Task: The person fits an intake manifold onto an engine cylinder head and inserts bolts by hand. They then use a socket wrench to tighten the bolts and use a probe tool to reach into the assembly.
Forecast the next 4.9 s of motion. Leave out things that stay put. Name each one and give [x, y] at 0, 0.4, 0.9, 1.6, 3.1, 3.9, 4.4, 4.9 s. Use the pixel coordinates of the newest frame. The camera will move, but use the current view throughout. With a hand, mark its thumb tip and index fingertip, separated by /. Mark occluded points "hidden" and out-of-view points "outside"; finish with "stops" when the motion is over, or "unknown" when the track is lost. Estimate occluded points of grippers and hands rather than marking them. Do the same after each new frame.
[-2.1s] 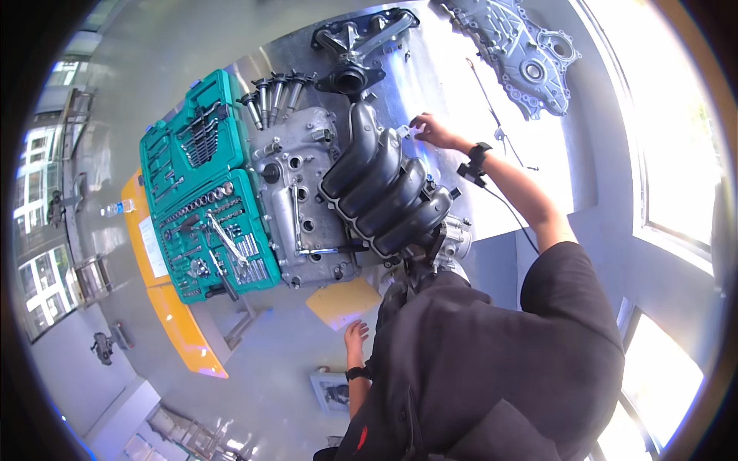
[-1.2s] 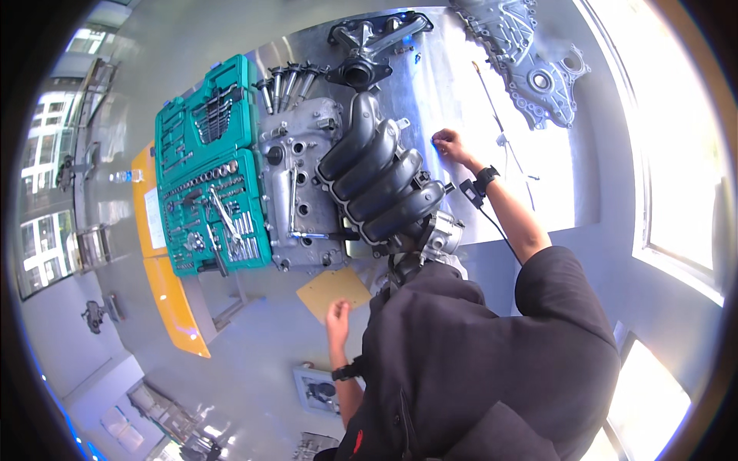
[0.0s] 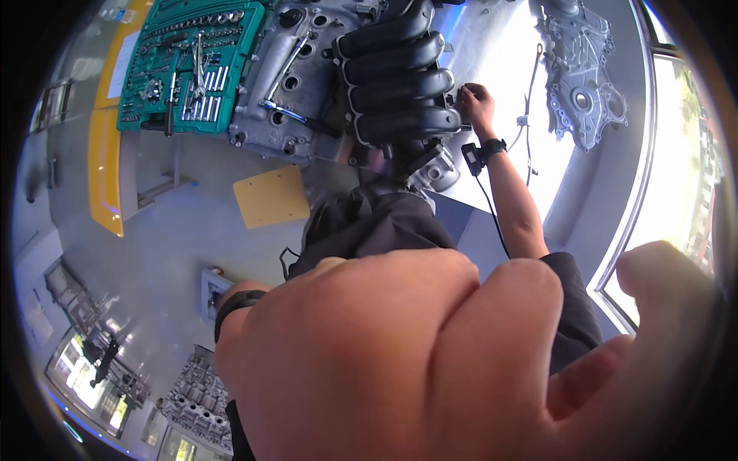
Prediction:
dark metal exhaust manifold: outside outside outside outside outside outside [223, 121] [211, 245]
small metal nut: [461, 90] [461, 92] [464, 99] [454, 111] hidden hidden hidden hidden
left hand: [534, 346]/[524, 287] [349, 189]/[355, 177] [315, 202]/[317, 191] [294, 222]/[296, 216] [298, 252]/[298, 248] [265, 168]/[268, 148] [234, 162]/[257, 115] [226, 267]/[225, 222]
right hand: [468, 91]/[469, 88] [469, 94]/[466, 90] [472, 104]/[471, 96] [456, 117]/[459, 112] outside outside [291, 141]/[317, 134] [465, 7]/outside

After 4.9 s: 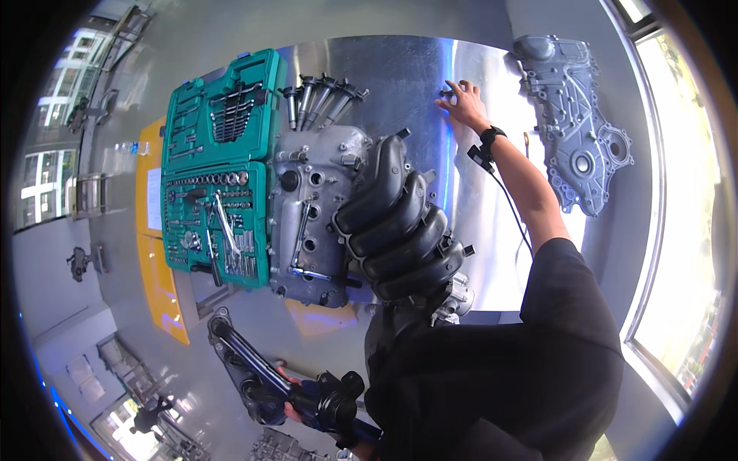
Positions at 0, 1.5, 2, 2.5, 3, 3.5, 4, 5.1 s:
dark metal exhaust manifold: [274, 384] [339, 426] [337, 457] outside outside outside stops
handful of bolts and nuts: [446, 93] hidden [294, 379] hidden hidden hidden hidden hidden
left hand: [289, 405]/[282, 370] [348, 430]/[340, 413] [344, 458]/[336, 447] outside/[299, 459] outside outside outside [283, 460]/[281, 459]
right hand: [444, 98]/[450, 80] [369, 121]/[365, 127] [270, 365]/[276, 368] [253, 414]/[258, 415] [268, 456]/[273, 445] [279, 454]/[277, 448] [275, 449]/[274, 447] [281, 440]/[280, 438]

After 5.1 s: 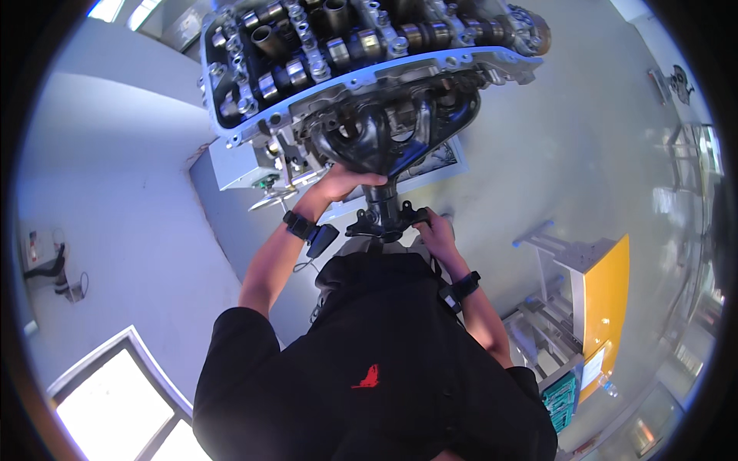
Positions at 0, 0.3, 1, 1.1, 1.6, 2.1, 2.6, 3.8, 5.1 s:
handful of bolts and nuts: hidden hidden hidden hidden hidden [454, 202] [461, 206] [394, 221] hidden
small metal nut: hidden hidden hidden hidden hidden hidden hidden [357, 220] [320, 128]
right hand: [419, 222]/[420, 218] [417, 219]/[417, 217] [407, 209]/[408, 201] [405, 206]/[406, 197] [400, 207]/[402, 198] [460, 182]/[449, 185] [478, 179]/[445, 175] [400, 201]/[385, 202] [417, 194]/[421, 210]

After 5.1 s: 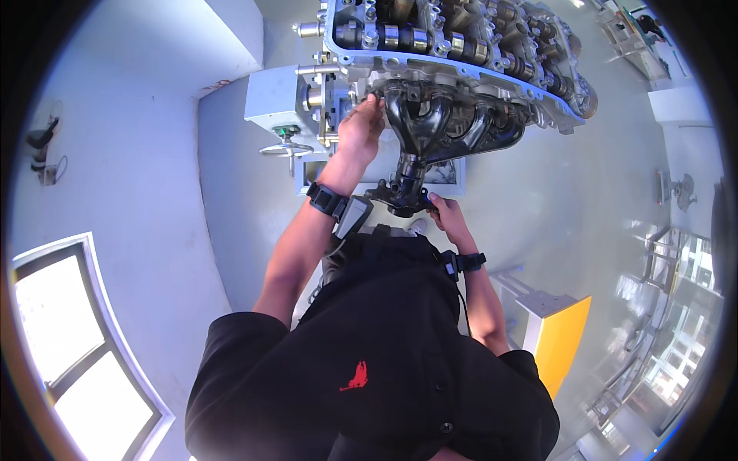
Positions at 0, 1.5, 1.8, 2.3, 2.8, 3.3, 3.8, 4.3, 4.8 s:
dark metal exhaust manifold: [429, 138] [423, 134] [425, 134] [419, 137] [407, 136] [407, 136] [407, 136] [420, 135] [416, 135]
handful of bolts and nuts: hidden hidden hidden hidden [471, 210] [460, 212] [443, 204] hidden hidden
small metal nut: [378, 97] [370, 98] [366, 96] [363, 98] [364, 97] hidden hidden hidden hidden
left hand: [372, 96]/[376, 97] [366, 99]/[375, 99] [364, 97]/[374, 99] [360, 96]/[373, 96] [362, 97]/[366, 102] [448, 207]/[462, 190] [404, 163]/[410, 160] [411, 167]/[400, 161] [419, 166]/[410, 158]
right hand: [434, 190]/[432, 207] [428, 186]/[428, 202] [428, 181]/[426, 194] [423, 180]/[427, 195] [476, 188]/[464, 191] [471, 198]/[454, 181] [454, 189]/[436, 182] [459, 145]/[454, 133] [462, 117]/[468, 127]

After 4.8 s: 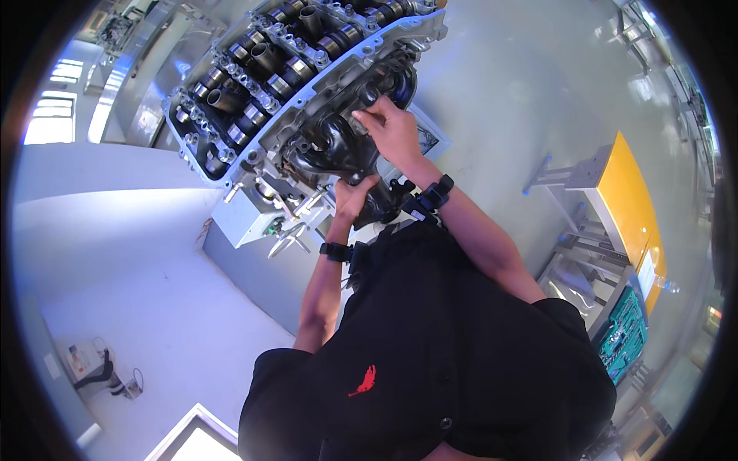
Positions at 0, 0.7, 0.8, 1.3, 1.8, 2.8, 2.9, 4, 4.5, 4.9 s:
dark metal exhaust manifold: [352, 153] [343, 151] [341, 148] [343, 140] [340, 141] [273, 163] [295, 230] [290, 190] [348, 157] [349, 158]
short dark bolt: [354, 114] [352, 114] [352, 110] [347, 105] [403, 134] [465, 173] [465, 173] [490, 232] [488, 158] [357, 118]
left hand: [376, 173]/[367, 171] [383, 175]/[371, 169] [382, 173]/[372, 168] [380, 173]/[372, 165] [373, 174]/[364, 162] [305, 209]/[303, 207] [292, 220]/[288, 219] [323, 226]/[317, 217] [364, 191]/[357, 185] [382, 182]/[371, 167]
right hand: [359, 114]/[373, 115] [359, 109]/[362, 108] [360, 109]/[364, 107] [358, 113]/[361, 110] [372, 126]/[366, 119] [467, 219]/[466, 221] [468, 209]/[467, 211] [487, 236]/[484, 240] [489, 170]/[489, 168] [365, 125]/[370, 122]

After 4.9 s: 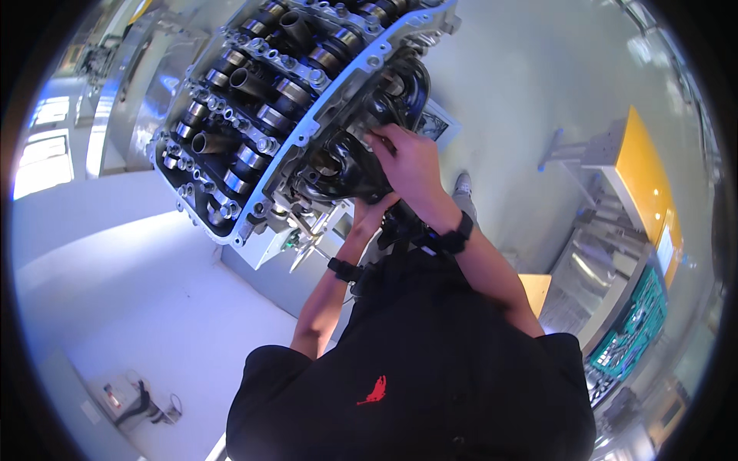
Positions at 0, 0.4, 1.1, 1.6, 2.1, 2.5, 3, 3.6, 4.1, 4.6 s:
dark metal exhaust manifold: [362, 169] [355, 157] [357, 145] [358, 141] [357, 140] [356, 142] [356, 145] [355, 144] [354, 146] [350, 148]
short dark bolt: [367, 134] [356, 124] [362, 114] [361, 114] [354, 108] [358, 112] [362, 108] [366, 112] [360, 114] [358, 110]
left hand: [401, 191]/[386, 173] [400, 184]/[384, 169] [400, 178]/[396, 170] [400, 176]/[397, 174] [398, 174]/[395, 172] [397, 176]/[394, 172] [396, 178]/[394, 172] [394, 178]/[389, 170] [396, 180]/[393, 172] [390, 181]/[382, 166]
right hand: [376, 138]/[381, 132] [365, 124]/[369, 121] [370, 122]/[370, 113] [368, 120]/[369, 113] [363, 117]/[363, 110] [369, 120]/[371, 115] [366, 116]/[371, 115] [370, 125]/[374, 115] [371, 124]/[374, 116] [367, 128]/[368, 118]

